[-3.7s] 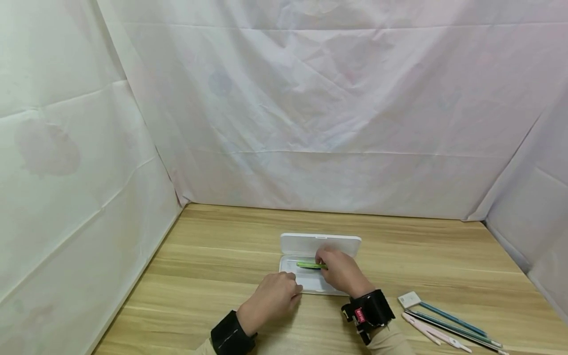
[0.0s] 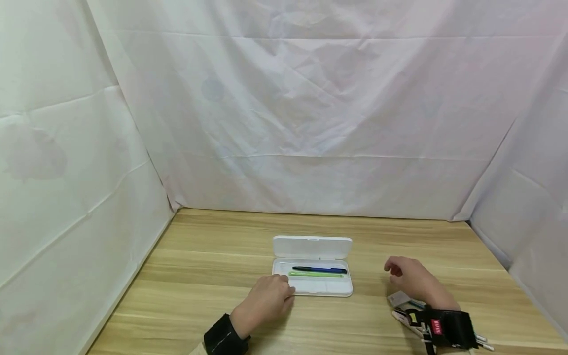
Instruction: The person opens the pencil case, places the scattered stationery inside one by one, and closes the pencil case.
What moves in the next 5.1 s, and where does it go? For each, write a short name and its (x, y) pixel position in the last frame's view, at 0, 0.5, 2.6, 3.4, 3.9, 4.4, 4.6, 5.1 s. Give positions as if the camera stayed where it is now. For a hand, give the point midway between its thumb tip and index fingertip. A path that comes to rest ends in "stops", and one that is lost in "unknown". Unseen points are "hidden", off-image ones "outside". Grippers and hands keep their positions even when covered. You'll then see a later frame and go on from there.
blue pencil: hidden (432, 311) hidden (421, 297) (416, 285) (404, 277) (401, 276) (390, 274)
white eraser: (399, 299) (399, 299) hidden (395, 292) (385, 285) stops

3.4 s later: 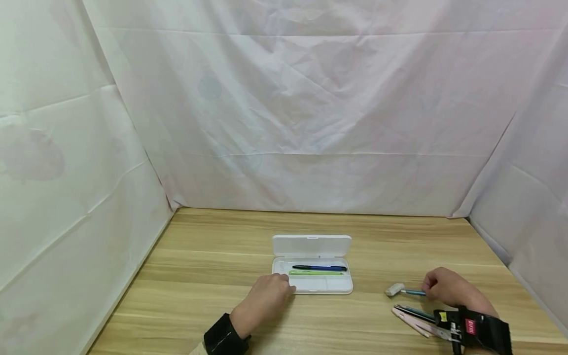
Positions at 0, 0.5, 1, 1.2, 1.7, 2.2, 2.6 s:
blue pencil: (421, 294) (415, 282) (404, 275) (400, 273) (390, 272) (372, 268) (354, 264)
white eraser: (395, 289) (385, 283) (385, 283) (385, 283) (385, 283) (385, 283) hidden
right hand: (429, 295) (421, 287) (409, 281) (403, 279) (394, 279) (375, 274) (359, 270)

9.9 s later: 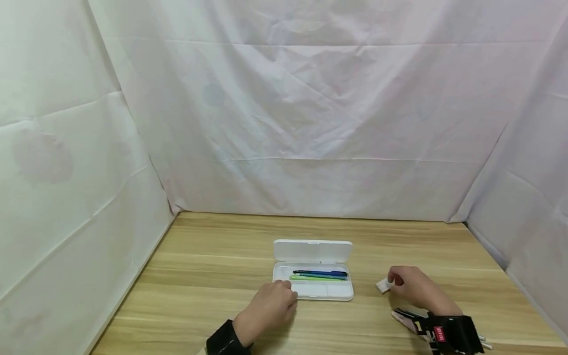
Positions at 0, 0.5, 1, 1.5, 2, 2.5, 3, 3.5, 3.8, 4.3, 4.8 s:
green pencil: hidden (422, 317) (422, 317) (422, 316) (414, 311) (416, 305) (417, 300) (415, 297) stops

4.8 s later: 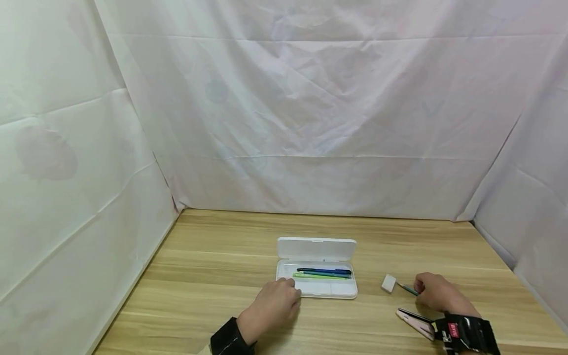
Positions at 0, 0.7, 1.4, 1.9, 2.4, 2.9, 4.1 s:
green pencil: (417, 294) (413, 283) (406, 279) (395, 276) (389, 274) (383, 271) hidden
right hand: (420, 299) (416, 290) (407, 285) (397, 282) (390, 280) (383, 276) unknown

